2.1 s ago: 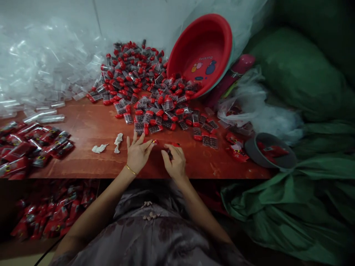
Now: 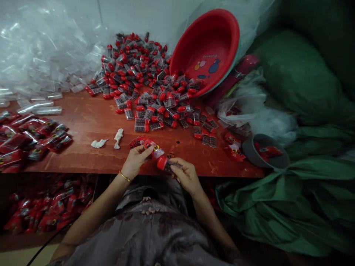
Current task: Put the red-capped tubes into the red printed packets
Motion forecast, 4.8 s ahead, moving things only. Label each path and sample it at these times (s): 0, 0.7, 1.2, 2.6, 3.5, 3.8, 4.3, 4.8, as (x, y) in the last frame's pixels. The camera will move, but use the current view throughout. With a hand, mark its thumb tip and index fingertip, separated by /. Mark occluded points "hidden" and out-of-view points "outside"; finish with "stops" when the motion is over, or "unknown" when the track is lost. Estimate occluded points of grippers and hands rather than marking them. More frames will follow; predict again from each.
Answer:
red-capped tube: (167, 164) (162, 158) (164, 153) (162, 152) hidden hidden hidden hidden
red printed packet: (153, 149) (153, 147) (154, 142) (154, 145) (175, 152) stops
left hand: (156, 147)/(154, 148) (163, 151)/(162, 152) (164, 146)/(164, 148) (164, 150)/(169, 156) (173, 158)/(174, 151) (173, 158)/(174, 151) (170, 157)/(172, 151) (168, 158)/(171, 153)
right hand: (170, 166)/(166, 166) (167, 158)/(163, 158) (162, 156)/(162, 155) (166, 156)/(162, 163) (179, 154)/(176, 155) (177, 156)/(175, 155) (176, 156)/(171, 153) (169, 157)/(171, 155)

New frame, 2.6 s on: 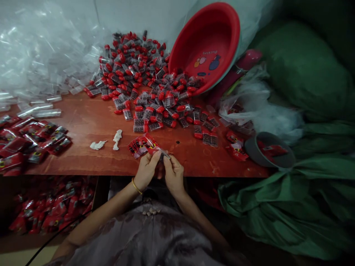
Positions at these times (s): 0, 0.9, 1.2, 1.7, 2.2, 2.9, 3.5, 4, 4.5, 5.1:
red printed packet: (152, 146) (175, 152) (176, 154) (175, 154) (176, 154) (176, 150) (176, 152) (176, 152) (173, 153) (173, 154)
left hand: (162, 152)/(168, 157) (172, 159)/(173, 152) (172, 159)/(173, 152) (169, 158)/(171, 152) (167, 159)/(171, 153) (172, 155)/(174, 150) (173, 158)/(174, 152) (173, 159)/(175, 153) (169, 157)/(172, 154) (173, 160)/(174, 152)
right hand: (164, 157)/(161, 164) (178, 155)/(176, 156) (177, 157)/(175, 156) (176, 157)/(171, 154) (168, 158)/(170, 156) (179, 156)/(175, 154) (181, 156)/(178, 157) (181, 155)/(177, 155) (178, 156)/(173, 154) (178, 158)/(177, 161)

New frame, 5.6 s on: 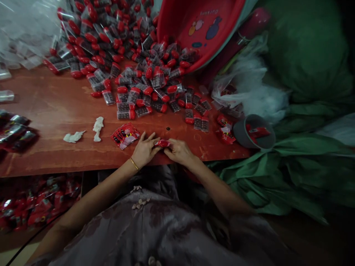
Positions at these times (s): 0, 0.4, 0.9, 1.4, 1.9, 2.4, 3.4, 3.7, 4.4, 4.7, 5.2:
red printed packet: (163, 143) (163, 146) (115, 139) (9, 146) (22, 145) stops
red-capped tube: hidden hidden hidden hidden hidden hidden (163, 130) (163, 130) (168, 130) (169, 137) (157, 160)
red printed packet: hidden hidden hidden hidden (127, 136) (127, 136) (136, 138) (138, 139) (139, 135) (138, 138) (143, 142)
crumpled white tissue: (74, 137) (74, 137) (74, 137) (74, 137) (68, 139) (64, 140) (66, 137) stops
twisted white tissue: (98, 128) (98, 128) (98, 128) (98, 128) (97, 127) (87, 122) (82, 125) stops
left hand: (161, 147)/(163, 141) (159, 147)/(161, 141) (121, 145)/(124, 144) (9, 143)/(16, 151) (99, 124)/(90, 122) (98, 125)/(95, 118) (133, 138)/(133, 133) (141, 143)/(141, 143) (141, 135)/(139, 137) (140, 136)/(138, 139) (144, 142)/(143, 144)
right hand: (166, 146)/(164, 148) (162, 146)/(162, 146) (170, 144)/(166, 141) (170, 143)/(165, 141) (137, 122)/(134, 114) (154, 138)/(152, 132) (139, 134)/(138, 144) (144, 140)/(143, 147) (165, 132)/(171, 129) (165, 139)/(166, 136) (155, 164)/(154, 163)

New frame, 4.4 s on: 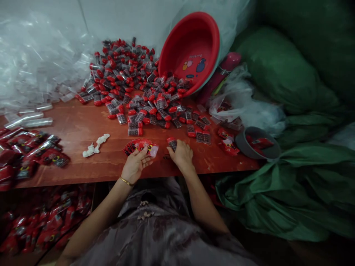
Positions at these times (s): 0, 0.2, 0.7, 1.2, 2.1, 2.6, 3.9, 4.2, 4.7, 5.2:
red-capped tube: (172, 144) (174, 150) (165, 169) (164, 169) (164, 171) (166, 168) (154, 157) hidden hidden hidden
red printed packet: (148, 149) (147, 151) (151, 154) (152, 156) (153, 158) (154, 155) (146, 149) (140, 151) (61, 154) (66, 151)
right hand: (170, 146)/(176, 143) (170, 152)/(172, 150) (163, 174)/(162, 174) (162, 174)/(162, 175) (163, 176)/(165, 180) (162, 171)/(163, 174) (153, 164)/(153, 166) (144, 158)/(150, 162) (133, 131)/(131, 124) (166, 143)/(163, 138)

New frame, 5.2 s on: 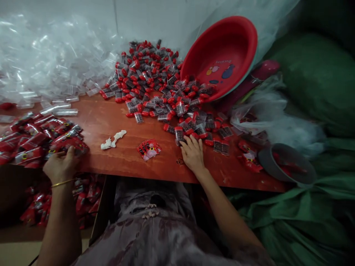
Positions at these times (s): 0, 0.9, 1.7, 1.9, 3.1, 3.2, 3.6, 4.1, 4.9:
red printed packet: (87, 140) (95, 136) stops
red-capped tube: hidden hidden hidden hidden (193, 151) (193, 151) (188, 153) (187, 159) (186, 170)
red printed packet: (151, 149) (151, 149) (151, 149) (154, 150) (161, 147) (164, 154) (163, 150) (167, 153) (170, 157)
right hand: (181, 146)/(178, 141) (183, 147)/(182, 143) (183, 148)/(181, 145) (177, 152)/(175, 149) (168, 150)/(167, 158) (170, 152)/(169, 161) (186, 154)/(188, 149) (185, 160)/(189, 160) (185, 171)/(185, 172)

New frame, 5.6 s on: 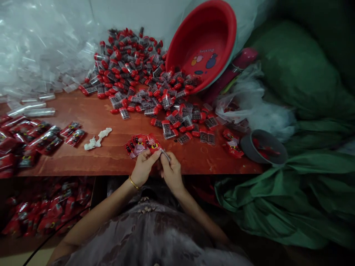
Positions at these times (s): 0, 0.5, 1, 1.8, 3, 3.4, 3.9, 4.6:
red printed packet: (155, 145) (143, 142) hidden hidden hidden hidden hidden hidden
red-capped tube: (167, 129) (167, 129) (167, 129) (167, 129) (167, 134) (166, 149) (163, 154) (155, 148)
red printed packet: hidden hidden (140, 146) (140, 146) (147, 140) (146, 141) (149, 143) (145, 138)
left hand: (161, 152)/(162, 154) (150, 147)/(151, 151) (112, 129)/(108, 124) (144, 143)/(145, 141) (150, 138)/(147, 143) (147, 137)/(147, 142) (155, 143)/(153, 143) (156, 144)/(155, 146)
right hand: (162, 154)/(160, 158) (153, 148)/(154, 153) (168, 142)/(167, 132) (166, 144)/(166, 139) (161, 136)/(164, 135) (166, 150)/(164, 149) (162, 155)/(160, 156) (159, 150)/(157, 151)

